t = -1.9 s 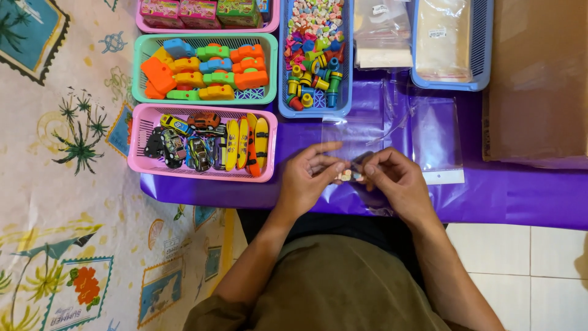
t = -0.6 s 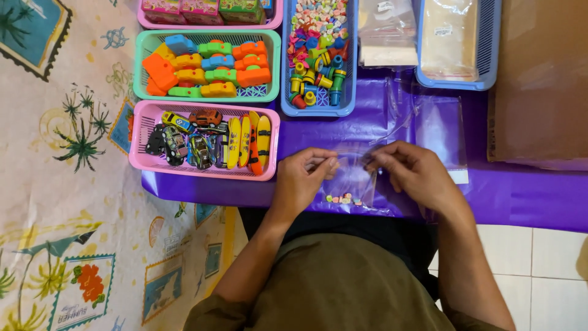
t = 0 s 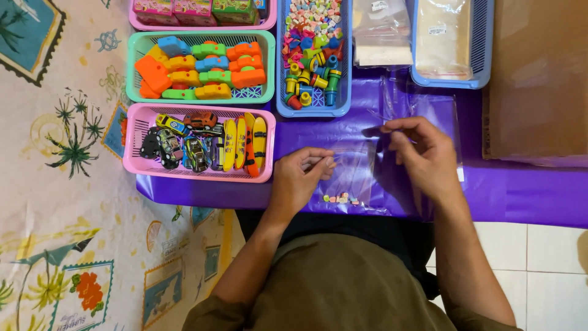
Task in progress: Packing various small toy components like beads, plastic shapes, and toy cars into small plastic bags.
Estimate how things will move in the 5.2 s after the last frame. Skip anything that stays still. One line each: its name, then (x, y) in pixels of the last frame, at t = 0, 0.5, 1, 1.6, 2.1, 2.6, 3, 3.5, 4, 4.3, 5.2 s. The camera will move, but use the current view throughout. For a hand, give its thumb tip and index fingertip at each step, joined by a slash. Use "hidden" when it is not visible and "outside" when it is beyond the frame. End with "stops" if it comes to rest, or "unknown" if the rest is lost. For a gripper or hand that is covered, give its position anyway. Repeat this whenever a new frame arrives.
small clear bag of beads: (346, 179) (337, 186) (338, 185) (338, 185) (343, 172) (349, 167) (347, 166) (346, 166) (345, 165) (346, 165) (347, 173)
thin clear adhesive backing strip: hidden hidden hidden hidden (358, 143) (375, 130) (395, 97) (409, 85) hidden hidden hidden
left hand: (331, 162)/(334, 153) (328, 159)/(331, 150) (328, 161)/(333, 152) (327, 161)/(333, 151) (321, 157)/(318, 135) (323, 157)/(317, 132) (320, 155)/(315, 132) (323, 156)/(315, 132) (323, 155)/(316, 130) (323, 155)/(315, 131) (326, 160)/(314, 131)
right hand: (394, 134)/(389, 122) (329, 156)/(324, 151) (329, 153)/(327, 152) (335, 150)/(336, 151) (381, 128)/(381, 124) (415, 103)/(417, 100) (403, 83)/(399, 76) (418, 63)/(417, 64) (430, 145)/(408, 148) (428, 109)/(409, 107) (364, 158)/(366, 140)

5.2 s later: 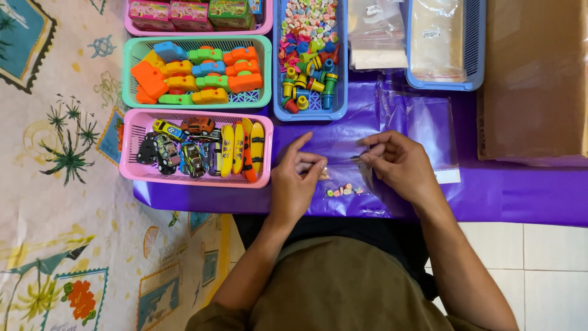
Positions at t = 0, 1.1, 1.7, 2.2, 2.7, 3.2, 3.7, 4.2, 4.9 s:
small clear bag of beads: (345, 175) (352, 169) stops
left hand: (325, 163)/(313, 134) (329, 151)/(330, 144) (333, 170)/(329, 158) (336, 160)/(342, 157) (336, 144)/(331, 130) (340, 148)/(336, 123) (343, 147)/(332, 121) (342, 151)/(333, 129) (335, 148)/(339, 136)
right hand: (362, 160)/(364, 142) (373, 150)/(374, 137) (374, 147)/(373, 135) (372, 152)/(369, 144) (371, 138)/(374, 117) (365, 149)/(366, 131) (365, 149)/(364, 130) (368, 143)/(367, 136) (365, 143)/(360, 139)

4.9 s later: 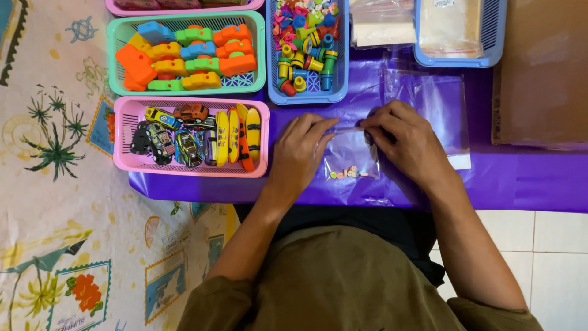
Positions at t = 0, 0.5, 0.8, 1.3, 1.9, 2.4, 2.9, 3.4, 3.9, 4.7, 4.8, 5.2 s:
small clear bag of beads: (352, 154) (351, 154) (350, 154) (350, 155) (350, 157) (351, 158) (351, 156) (360, 142) (368, 152) (360, 151) stops
left hand: (334, 134)/(337, 122) (325, 138)/(335, 133) (322, 138)/(333, 131) (320, 140)/(332, 134) (319, 143)/(331, 138) (322, 145)/(331, 137) (314, 153)/(331, 132) (310, 156)/(323, 130) (352, 168)/(364, 136) (336, 160)/(341, 132) (334, 160)/(338, 133) (352, 166)/(350, 136)
right hand: (367, 128)/(361, 124) (368, 130)/(362, 129) (368, 130)/(363, 130) (367, 133)/(362, 133) (368, 139)/(362, 135) (371, 143)/(360, 135) (385, 144)/(362, 133) (405, 140)/(383, 124) (400, 146)/(376, 127) (407, 142)/(380, 130) (408, 142)/(381, 129) (369, 149)/(348, 132)

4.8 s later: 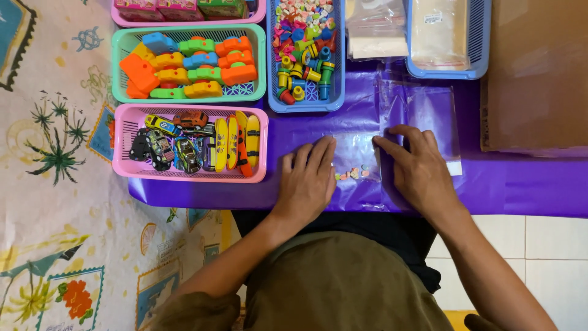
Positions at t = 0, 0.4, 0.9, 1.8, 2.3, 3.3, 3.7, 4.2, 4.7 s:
left hand: (330, 168)/(334, 142) (348, 174)/(346, 144) (341, 173)/(343, 143) (336, 172)/(337, 141) (345, 174)/(339, 141) (337, 171)/(336, 143) (332, 169)/(335, 142) (330, 172)/(328, 144) (330, 156)/(319, 125)
right hand: (402, 151)/(376, 138) (364, 157)/(344, 141) (370, 154)/(349, 139) (376, 155)/(350, 141) (365, 154)/(342, 141) (394, 147)/(369, 134) (379, 153)/(353, 138) (392, 150)/(363, 138) (369, 144)/(362, 127)

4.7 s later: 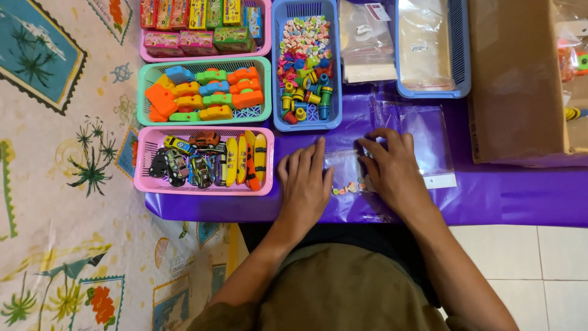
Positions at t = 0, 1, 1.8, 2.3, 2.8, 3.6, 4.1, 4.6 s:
small clear bag of beads: (347, 173) (350, 163) (370, 167) (377, 167) outside (569, 55) stops
left hand: (331, 169)/(320, 140) (335, 155)/(328, 132) (365, 177)/(356, 139) (366, 177)/(362, 156) (353, 167)/(359, 157) (348, 166)/(352, 152) (345, 165)/(349, 152) (340, 162)/(347, 152)
right hand: (367, 156)/(360, 141) (371, 160)/(372, 142) (379, 179)/(380, 167) (379, 181)/(381, 177) outside (518, 116)/(505, 99) (377, 63)/(369, 57) (368, 56)/(362, 54)

